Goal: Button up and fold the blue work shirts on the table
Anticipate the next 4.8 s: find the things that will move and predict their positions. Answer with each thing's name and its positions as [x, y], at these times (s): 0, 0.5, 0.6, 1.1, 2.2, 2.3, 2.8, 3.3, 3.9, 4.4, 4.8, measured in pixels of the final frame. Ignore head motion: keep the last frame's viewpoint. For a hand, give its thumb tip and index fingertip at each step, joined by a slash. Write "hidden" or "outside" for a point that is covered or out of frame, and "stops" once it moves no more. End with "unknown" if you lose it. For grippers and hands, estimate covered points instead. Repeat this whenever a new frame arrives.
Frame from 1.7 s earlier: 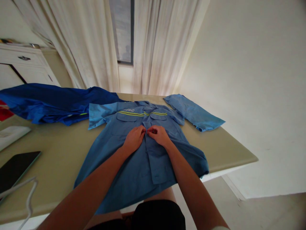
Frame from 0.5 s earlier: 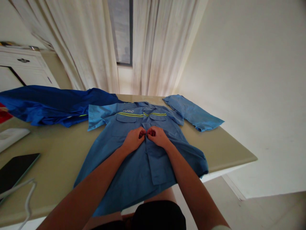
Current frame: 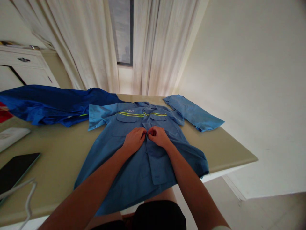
left hand: [144, 135]/[146, 134] [143, 134]/[145, 134] [143, 134]/[145, 133] [143, 135]/[144, 133] [146, 135]/[148, 132] [147, 135]/[148, 132] [147, 134]/[149, 131] [146, 135]/[149, 133] [145, 134]/[146, 134] [146, 133]/[144, 131] [147, 157]/[147, 153]
right hand: [149, 136]/[148, 134] [148, 135]/[148, 134] [148, 135]/[148, 134] [147, 135]/[146, 133] [146, 132]/[147, 134] [147, 131]/[147, 133] [147, 133]/[147, 131] [146, 132]/[149, 133] [140, 147]/[148, 145] [153, 147]/[152, 151] [157, 142]/[156, 146]

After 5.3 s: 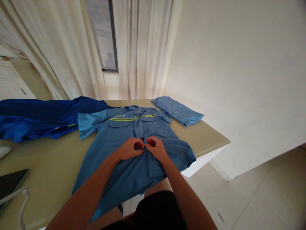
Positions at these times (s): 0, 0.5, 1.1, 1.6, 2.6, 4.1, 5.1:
left hand: [141, 151]/[143, 150] [140, 149]/[142, 147] [142, 148]/[143, 148] [143, 148]/[143, 148] [142, 146]/[143, 148] [143, 147]/[142, 145] [140, 147]/[140, 143]
right hand: [145, 145]/[145, 143] [144, 148]/[144, 144] [145, 149]/[144, 144] [147, 148]/[145, 144] [145, 147]/[144, 147] [145, 149]/[144, 149] [145, 151]/[144, 149]

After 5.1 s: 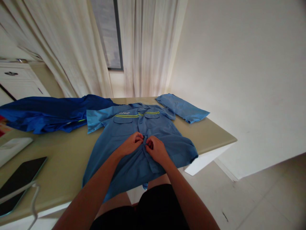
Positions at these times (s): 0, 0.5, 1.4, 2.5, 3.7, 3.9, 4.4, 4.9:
left hand: [143, 142]/[143, 139] [144, 148]/[146, 146] [147, 148]/[148, 147] [146, 147]/[147, 147] [145, 146]/[145, 147] [145, 145]/[145, 147] [145, 145]/[145, 145] [146, 145]/[145, 144]
right hand: [148, 146]/[147, 144] [146, 146]/[147, 142] [151, 141]/[152, 140] [150, 143]/[151, 143] stops

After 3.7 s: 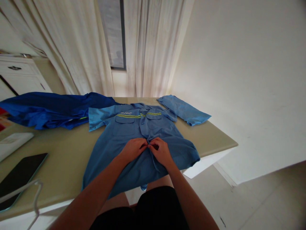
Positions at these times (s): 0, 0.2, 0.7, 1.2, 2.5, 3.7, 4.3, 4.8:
left hand: [146, 146]/[146, 148] [146, 146]/[146, 148] [146, 146]/[146, 146] [147, 146]/[147, 144] [147, 146]/[145, 142] [148, 145]/[149, 143] [149, 149]/[151, 144] [142, 160]/[145, 148]
right hand: [149, 145]/[148, 146] [151, 143]/[149, 146] [150, 144]/[148, 145] [151, 146]/[148, 145] [149, 147]/[147, 146] [151, 144]/[150, 144] [154, 141]/[152, 143] [160, 177]/[154, 167]

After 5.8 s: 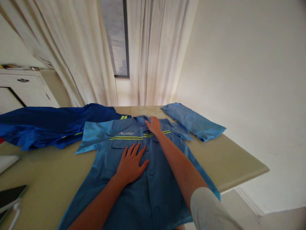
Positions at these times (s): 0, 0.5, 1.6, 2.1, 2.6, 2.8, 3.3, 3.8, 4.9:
light blue work shirt with yellow chest stripes: [149, 165] [148, 160] [147, 153] [147, 155] [147, 155] [147, 154] [147, 156] [147, 156] [149, 153]
right hand: [146, 121]/[149, 118] [137, 124]/[137, 124] [155, 113]/[156, 111] [147, 121]/[148, 119] [151, 113]/[151, 113] [150, 113]/[149, 112] [148, 122]/[149, 114] [149, 121]/[147, 116] [165, 105]/[164, 106]

